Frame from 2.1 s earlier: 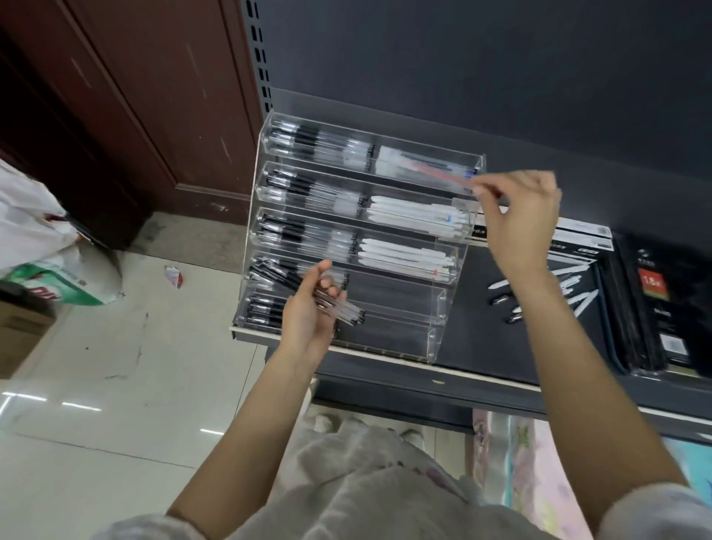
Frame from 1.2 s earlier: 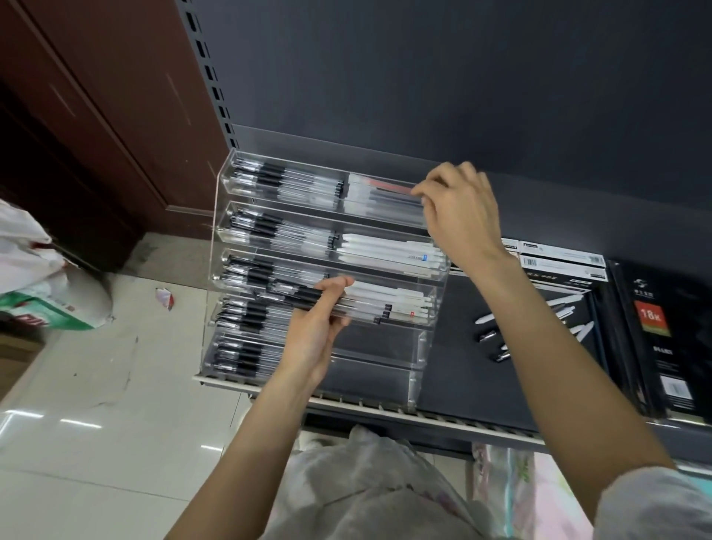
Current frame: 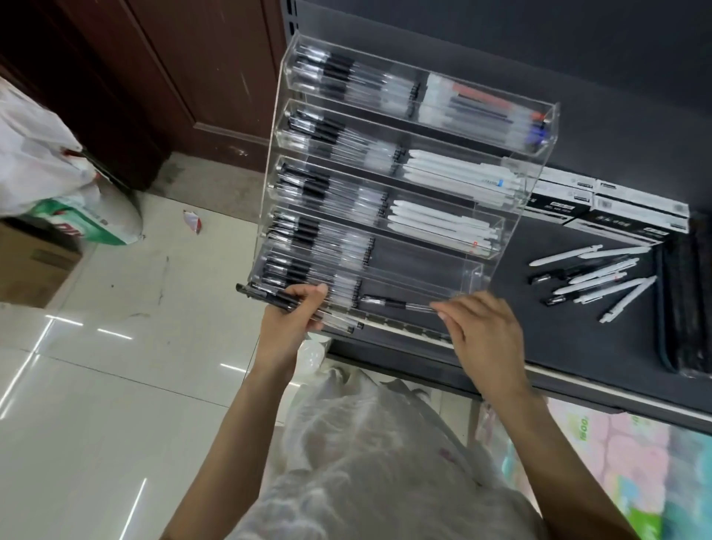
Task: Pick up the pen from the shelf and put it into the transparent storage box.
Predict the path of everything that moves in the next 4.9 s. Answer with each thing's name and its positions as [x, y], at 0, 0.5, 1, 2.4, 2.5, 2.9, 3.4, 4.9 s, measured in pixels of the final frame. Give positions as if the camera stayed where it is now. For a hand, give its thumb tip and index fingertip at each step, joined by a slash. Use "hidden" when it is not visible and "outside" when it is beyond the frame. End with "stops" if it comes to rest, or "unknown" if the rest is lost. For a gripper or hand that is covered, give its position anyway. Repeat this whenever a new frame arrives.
bunch of clear black-grip pens: [298, 307] [302, 311] [358, 308] [373, 293] [376, 293] [400, 305] [404, 309] [435, 316]
left hand: [324, 284]/[320, 296] [327, 290]/[323, 300] [375, 287]/[373, 296] [389, 294]/[388, 292] [394, 292]/[391, 289] [361, 296]/[369, 288] [376, 302]/[383, 300] [587, 308]/[587, 276]
right hand: [444, 311]/[436, 306] [440, 318]/[412, 305] [407, 315]/[402, 305] [405, 324]/[405, 312] [410, 321]/[410, 313] [477, 348]/[457, 343] [458, 359]/[441, 342] [609, 345]/[605, 302]

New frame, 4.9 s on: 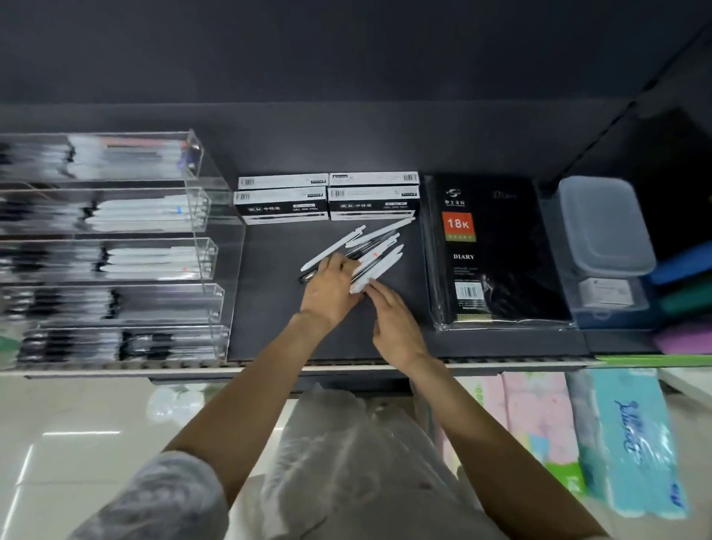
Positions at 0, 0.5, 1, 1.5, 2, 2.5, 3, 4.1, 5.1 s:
clear pen with black grip: hidden hidden [348, 297] [350, 310] [360, 305] [356, 270] [369, 267] [346, 273] [165, 343]
bunch of white pens: [375, 266] [381, 263] [357, 263] [356, 270] [366, 271] [351, 251] [354, 272] [335, 292] outside
left hand: [360, 289]/[356, 259] [353, 281]/[353, 267] [362, 286]/[378, 277] [361, 286]/[377, 286] [362, 296]/[376, 297] [344, 245]/[374, 261] [361, 273]/[375, 277] [351, 289]/[363, 268] outside/[11, 343]
right hand: [381, 319]/[369, 279] [379, 305]/[377, 270] [379, 248]/[384, 225] [356, 265]/[357, 232] [410, 215]/[416, 199] [363, 276]/[363, 281] [377, 247]/[384, 245] [378, 312]/[382, 312] [209, 346]/[193, 339]

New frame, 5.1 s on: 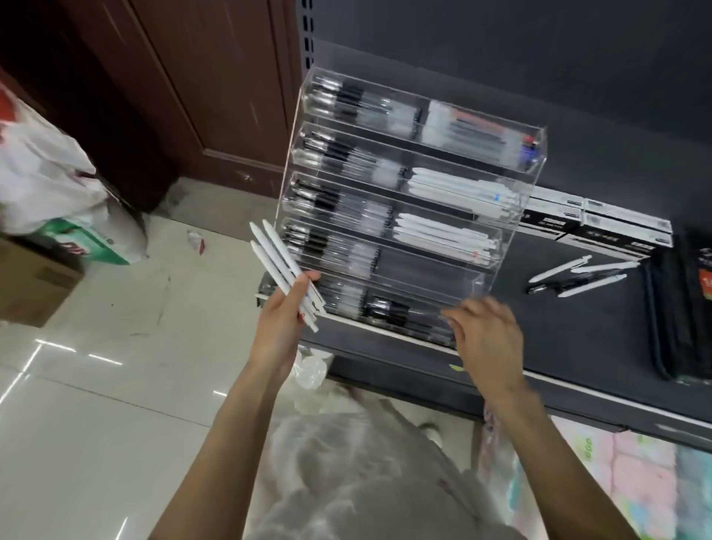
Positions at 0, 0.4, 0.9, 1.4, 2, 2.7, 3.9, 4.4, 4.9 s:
bunch of white pens: [286, 273] [314, 281] [321, 283] [333, 275] [346, 264] [374, 269] [350, 270] [442, 273] [444, 285]
white click pen: hidden hidden [331, 273] [427, 267] [438, 225] [443, 222] stops
white click pen: hidden hidden hidden hidden hidden hidden [418, 287] [434, 291] [434, 291]
left hand: [305, 274]/[325, 276] [334, 283]/[346, 283] [347, 284]/[357, 283] [367, 277]/[374, 273] [382, 262]/[380, 253] [415, 273]/[414, 266] [371, 259]/[378, 260] [431, 260]/[426, 287] [438, 291]/[442, 261]
right hand: [458, 332]/[449, 320] [465, 348]/[447, 327] [367, 305]/[363, 293] [467, 288]/[466, 284] [490, 251]/[480, 241] [421, 286]/[417, 270] [470, 295]/[446, 285] [487, 283]/[490, 279] [481, 326]/[466, 318]

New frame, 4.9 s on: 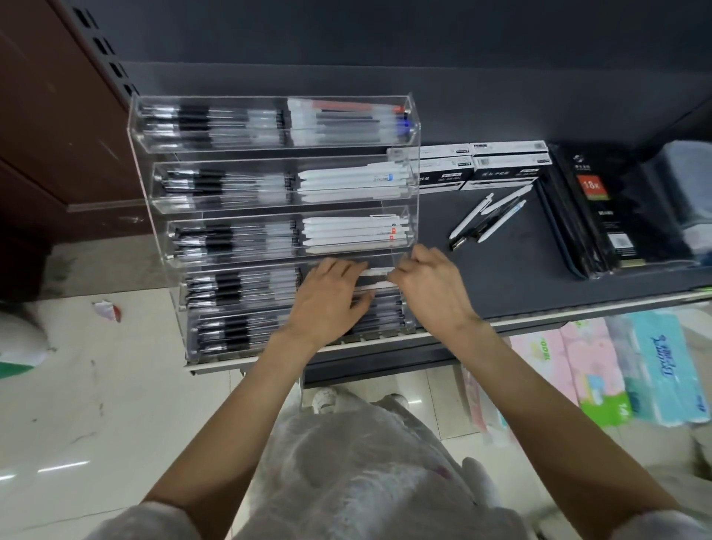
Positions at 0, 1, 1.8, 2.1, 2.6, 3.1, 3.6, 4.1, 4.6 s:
bunch of white pens: [377, 273] [351, 286] stops
bunch of white and black pens: [491, 216] [491, 216] [484, 224] [492, 220] [526, 220] [545, 247] [546, 251] [557, 253] [539, 218]
left hand: [372, 287]/[366, 255] [448, 264]/[450, 247] [488, 245]/[464, 212] [482, 230]/[470, 216] [541, 230]/[548, 224] [565, 252]/[573, 242] [566, 255]/[575, 245] [583, 266]/[581, 256] [559, 219]/[570, 208]
right hand: [423, 303]/[407, 302] [520, 286]/[510, 263] [500, 234]/[489, 206] [511, 233]/[499, 203] [566, 201]/[569, 174] [554, 217]/[549, 196] [554, 207]/[540, 183] [564, 197]/[561, 190] [664, 171]/[680, 164]

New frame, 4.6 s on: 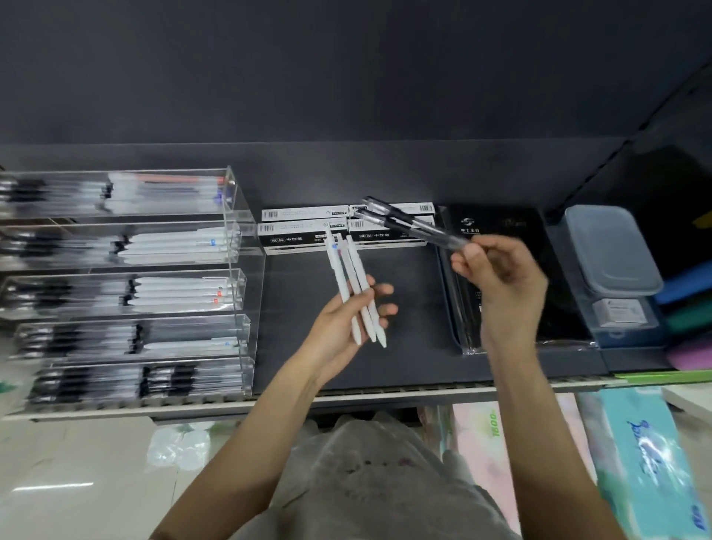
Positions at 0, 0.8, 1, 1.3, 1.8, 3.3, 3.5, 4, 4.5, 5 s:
bunch of white and black pens: [355, 289] [346, 267] [353, 279] [386, 317] [386, 329] [143, 351] [71, 392] [8, 405] [17, 401] [53, 376]
white click pen: hidden hidden hidden hidden hidden [187, 336] [131, 370] [175, 331] [176, 339] [140, 338]
white click pen: hidden hidden hidden hidden hidden hidden hidden [71, 386] [79, 380] [148, 328]
clear pen with black grip: [412, 224] [365, 261] [371, 278] [396, 329] [389, 350] [170, 352] [120, 390] [63, 399] [67, 395] [95, 373]
left hand: [374, 291]/[380, 281] [363, 265]/[372, 252] [365, 281]/[378, 276] [393, 328]/[403, 311] [387, 352]/[399, 344] [191, 344]/[198, 337] [140, 378]/[140, 375] [67, 384]/[84, 375] [72, 378]/[91, 367] [101, 354]/[118, 341]
right hand: [466, 248]/[473, 242] [373, 316]/[384, 313] [399, 277]/[405, 259] [387, 287]/[362, 251] [406, 291]/[389, 277] [212, 354]/[215, 344] [158, 397]/[156, 392] [228, 336]/[208, 329] [230, 332]/[207, 321] [179, 341]/[177, 337]

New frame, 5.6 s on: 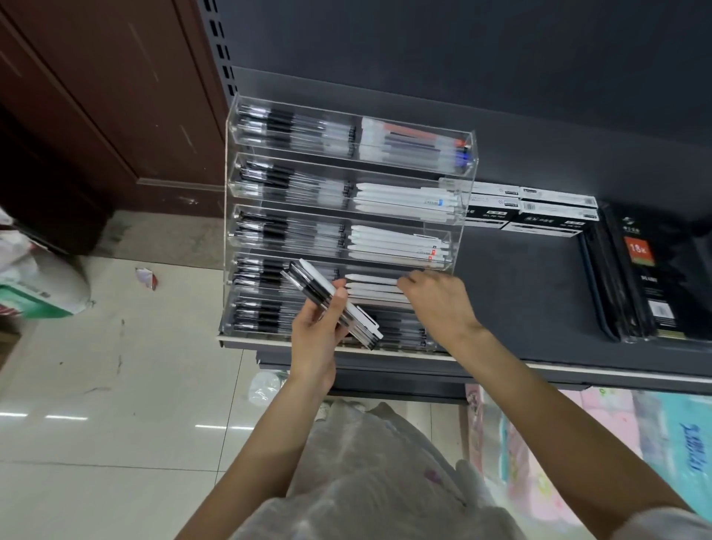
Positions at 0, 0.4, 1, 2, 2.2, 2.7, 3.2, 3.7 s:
bunch of white and black pens: [333, 302] [344, 302] [320, 309] [305, 313] [291, 325] [335, 322] [380, 319] [384, 326]
white click pen: [340, 298] [352, 300] [383, 281] [392, 282] stops
clear pen with black grip: [330, 306] [342, 307] [324, 308] [386, 322] [379, 328] [376, 330] hidden hidden
left hand: [341, 289]/[343, 279] [353, 289]/[356, 278] [327, 291]/[343, 288] [322, 295]/[304, 283] [298, 307]/[287, 303] [323, 305]/[329, 309] [337, 298]/[324, 285] [355, 323]/[359, 309]
right hand: [443, 320]/[419, 308] [366, 308]/[367, 298] [410, 284]/[402, 283] [414, 327]/[410, 318] [406, 332]/[397, 329] [409, 326]/[395, 322] [422, 320]/[424, 319] [442, 350]/[431, 349]

